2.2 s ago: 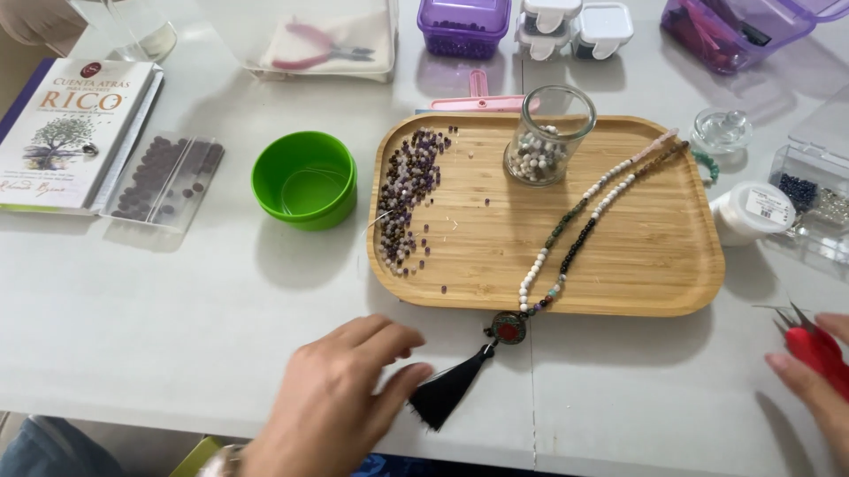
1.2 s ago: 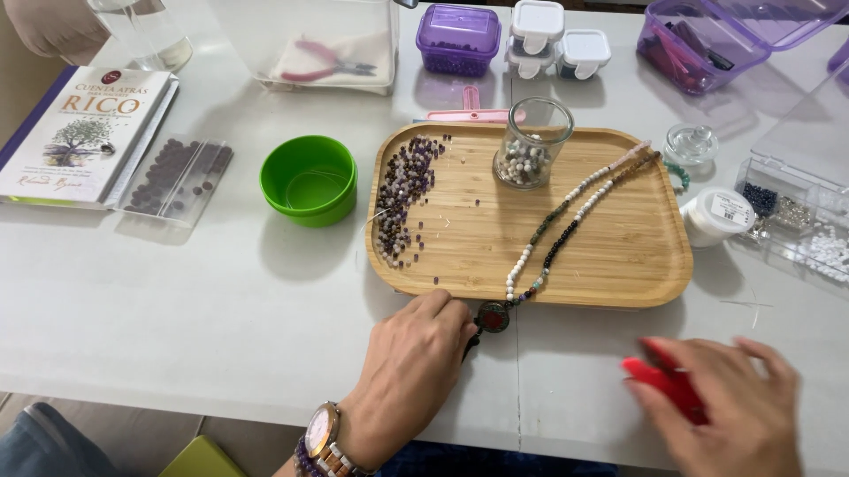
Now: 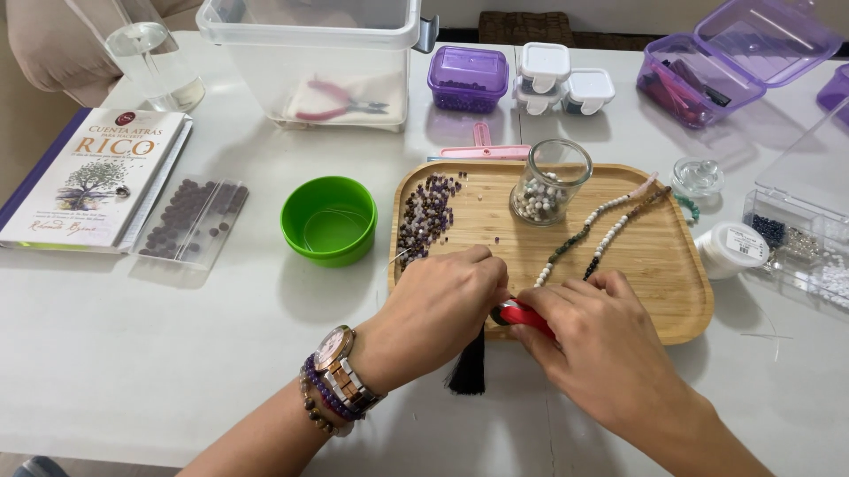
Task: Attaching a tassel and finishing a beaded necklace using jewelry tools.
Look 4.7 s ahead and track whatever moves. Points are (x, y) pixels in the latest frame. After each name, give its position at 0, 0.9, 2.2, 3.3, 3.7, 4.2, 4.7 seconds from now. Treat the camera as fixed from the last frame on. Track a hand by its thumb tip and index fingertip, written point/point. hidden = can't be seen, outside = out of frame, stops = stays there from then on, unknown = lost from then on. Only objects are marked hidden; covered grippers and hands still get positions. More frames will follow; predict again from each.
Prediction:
red thread snips: (525, 315) (532, 321) (552, 333) (659, 360) (640, 360) (593, 354) (624, 316)
left hand: (514, 308)/(479, 299) (507, 305)/(490, 301) (500, 282)/(489, 288) (459, 294)/(466, 307) (469, 293)/(467, 299) (471, 302)/(481, 299) (493, 333)/(459, 321)
right hand: (516, 323)/(526, 315) (508, 328)/(519, 319) (532, 343)/(526, 330) (639, 381)/(633, 339) (619, 385)/(613, 339) (570, 380)/(567, 332) (596, 321)/(607, 285)

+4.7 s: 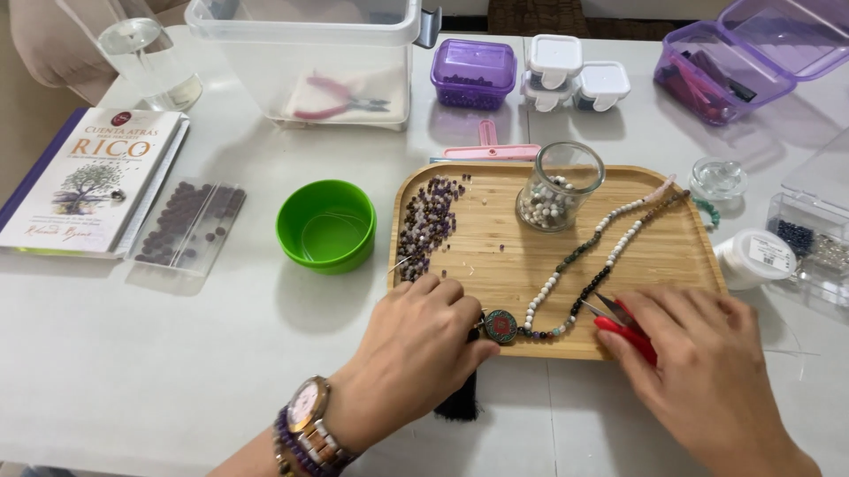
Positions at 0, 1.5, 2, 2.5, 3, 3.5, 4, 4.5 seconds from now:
red thread snips: (630, 334) (697, 334) stops
beaded necklace with pendant and black tassel: (560, 286) (604, 269) (610, 270) stops
left hand: (492, 346)/(456, 333) (491, 307)/(483, 314) (494, 301)/(486, 310) (519, 310)/(516, 295) (513, 297)/(515, 304) (514, 296)/(524, 290) (505, 344)/(513, 277) (516, 320)/(504, 312)
right hand: (601, 335)/(613, 297) (542, 320)/(533, 311) (547, 323)/(529, 313) (544, 324)/(521, 308) (544, 314)/(532, 285) (538, 317)/(517, 290) (555, 300)/(531, 291) (551, 300)/(525, 296)

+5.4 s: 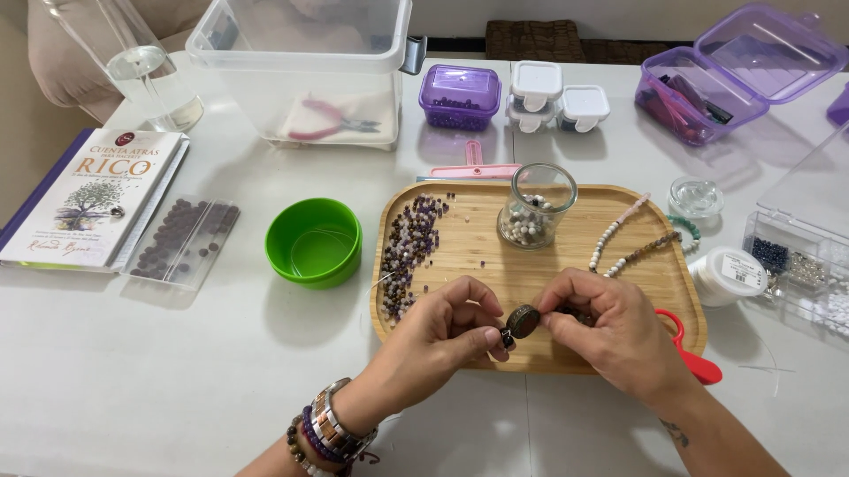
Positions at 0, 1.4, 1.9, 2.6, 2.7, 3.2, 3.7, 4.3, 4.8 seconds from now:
beaded necklace with pendant and black tassel: (594, 272) (594, 281) (590, 288) stops
left hand: (500, 335)/(495, 322) (482, 320)/(498, 303) (491, 323)/(490, 311) (487, 323)/(479, 329) (488, 326)/(482, 328) (483, 322)/(474, 329) (465, 303)/(462, 312) (500, 338)/(481, 341) (489, 334)/(480, 340)
right hand: (548, 319)/(547, 321) (534, 323)/(532, 326) (494, 331)/(492, 326) (493, 333)/(493, 331) (493, 333)/(493, 330) (495, 335)/(492, 330) (496, 336)/(497, 340) (490, 333)/(502, 344) (495, 328)/(502, 343)

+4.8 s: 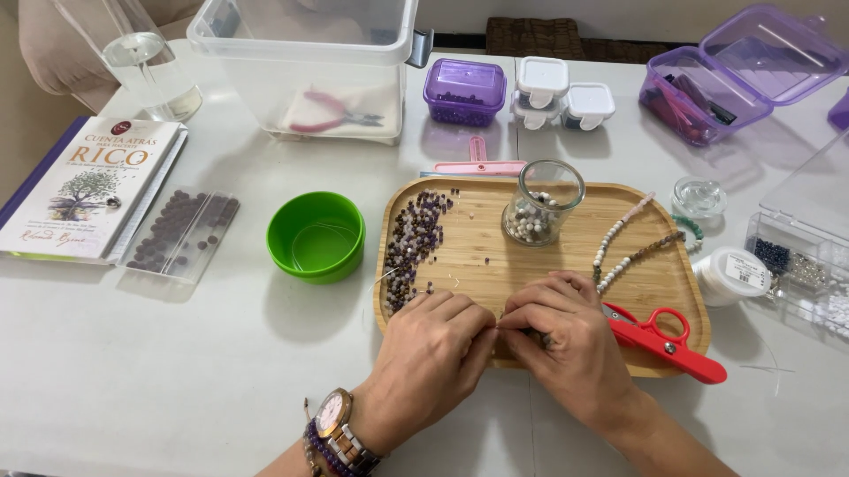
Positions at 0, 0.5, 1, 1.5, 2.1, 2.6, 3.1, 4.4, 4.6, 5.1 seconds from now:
beaded necklace with pendant and black tassel: (597, 285) (597, 284) (595, 284) (594, 284) (595, 284) (597, 283) (597, 285) (591, 286) (593, 286) (582, 306)
left hand: (494, 328)/(484, 333) (492, 323)/(480, 337) (486, 322)/(483, 339) (481, 320)/(481, 342) (477, 322)/(479, 342) (499, 332)/(482, 337) (486, 332)/(473, 342) (475, 336)/(475, 347) (476, 337)/(475, 347) (473, 324)/(464, 330)
right hand: (500, 321)/(506, 337) (502, 326)/(505, 336) (505, 335)/(508, 341) (507, 335)/(513, 344) (506, 335)/(516, 344) (505, 320)/(508, 331) (501, 322)/(502, 334) (497, 335)/(504, 345) (496, 335)/(503, 345) (543, 313)/(541, 290)

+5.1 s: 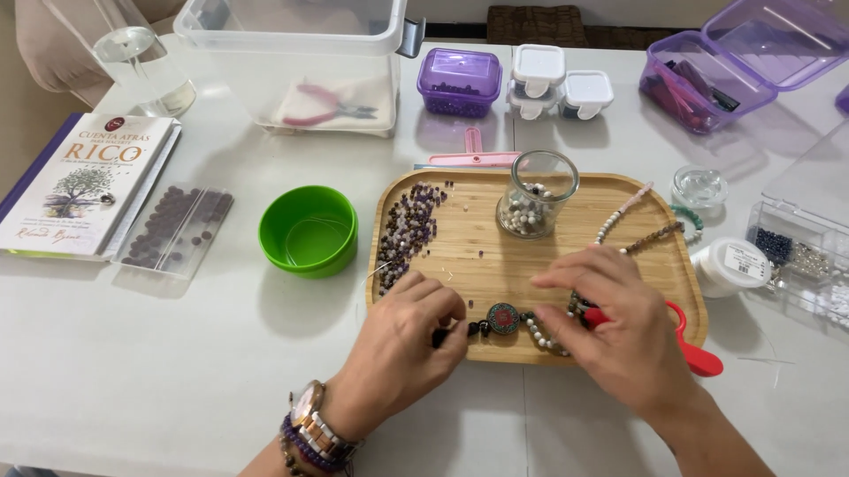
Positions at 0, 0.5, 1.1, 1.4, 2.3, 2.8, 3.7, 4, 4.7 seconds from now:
red thread snips: (674, 342) (674, 342) (628, 329) (701, 348) (555, 299) (576, 295) (572, 296) (566, 310) (601, 303)
beaded necklace with pendant and black tassel: (576, 302) (588, 276) (582, 295) (584, 294) (583, 260) (585, 264) (581, 268) stops
left hand: (465, 321)/(455, 327) (472, 327)/(468, 326) (451, 325)/(477, 315) (459, 319)/(489, 309) (511, 312)/(508, 299) (508, 301)/(508, 300) (517, 304)/(520, 304) stops
right hand: (536, 310)/(534, 286) (499, 333)/(485, 305) (604, 341)/(610, 302) (674, 354)/(680, 301) (514, 313)/(523, 242) (529, 299)/(539, 243) (531, 306)/(539, 238) (533, 310)/(541, 241) (562, 316)/(568, 264)

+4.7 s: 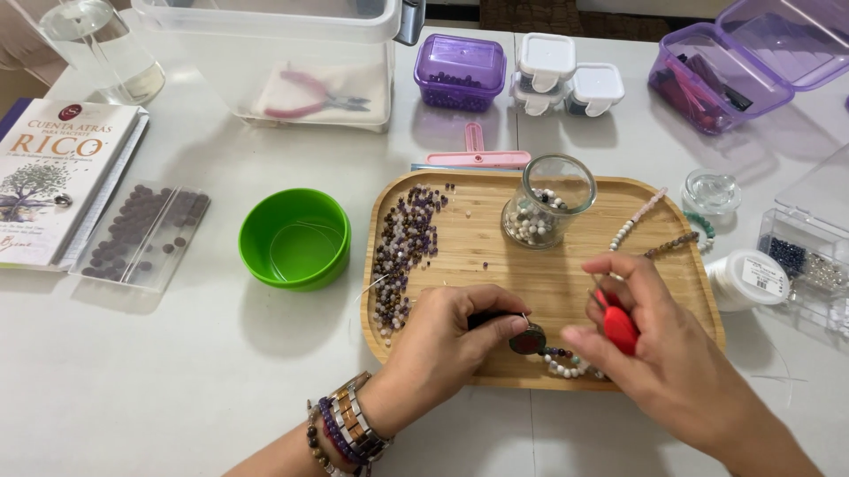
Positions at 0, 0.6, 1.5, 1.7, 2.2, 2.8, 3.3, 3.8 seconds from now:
red thread snips: (618, 326) (575, 339) (584, 328) (584, 328) (581, 328) (583, 328) (573, 332) (730, 375)
beaded necklace with pendant and black tassel: (597, 294) (606, 277) (605, 277) (605, 277) (604, 276) (604, 275) (604, 274) (606, 303)
left hand: (524, 322)/(529, 321) (524, 327)/(534, 321) (520, 328)/(536, 320) (521, 329)/(538, 318) (520, 331)/(540, 317) (518, 330)/(540, 318) (517, 332)/(534, 321) (517, 344)/(533, 335)
right hand: (574, 337)/(579, 278) (554, 343)/(555, 315) (569, 322)/(546, 312) (566, 322)/(545, 317) (562, 322)/(542, 317) (559, 324)/(543, 319) (563, 325)/(553, 312) (689, 377)/(706, 333)

